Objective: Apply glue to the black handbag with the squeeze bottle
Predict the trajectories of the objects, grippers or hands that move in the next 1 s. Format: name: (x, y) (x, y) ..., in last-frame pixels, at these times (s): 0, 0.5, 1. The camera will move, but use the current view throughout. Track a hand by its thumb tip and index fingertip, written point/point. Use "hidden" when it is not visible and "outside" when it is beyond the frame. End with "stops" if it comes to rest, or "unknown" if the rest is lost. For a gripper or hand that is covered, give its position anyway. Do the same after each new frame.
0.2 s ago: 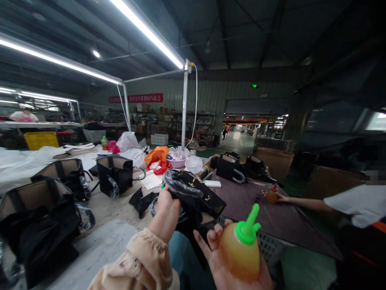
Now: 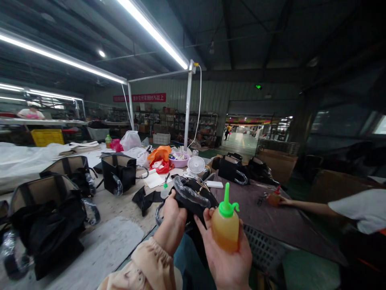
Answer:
black leather handbag: (194, 201) (181, 227) (176, 230)
glue squeeze bottle with green nozzle: (226, 226) (213, 220) (196, 220)
left hand: (178, 189)/(179, 187) (179, 222)/(182, 221) (171, 221)/(180, 225)
right hand: (240, 219)/(229, 214) (225, 213)/(216, 207) (204, 211)/(198, 208)

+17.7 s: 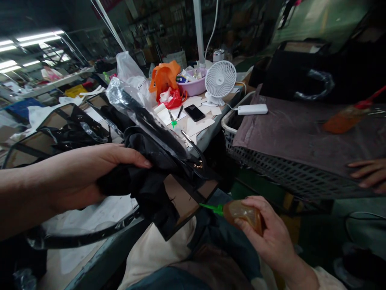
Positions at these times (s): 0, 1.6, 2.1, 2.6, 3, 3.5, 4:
black leather handbag: hidden hidden (126, 94) (135, 182) (95, 212) (110, 215) (123, 153)
glue squeeze bottle with green nozzle: (242, 216) (175, 175) (178, 143) (165, 179) (180, 179) (174, 205) hidden
right hand: (241, 218)/(244, 204) (175, 153)/(178, 146) unknown

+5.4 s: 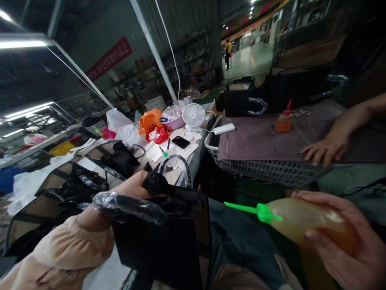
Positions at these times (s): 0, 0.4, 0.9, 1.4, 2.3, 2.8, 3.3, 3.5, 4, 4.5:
glue squeeze bottle with green nozzle: hidden (260, 233) (252, 232) (248, 227) (266, 217) (279, 219) (294, 221) (261, 221) (247, 215) (250, 206)

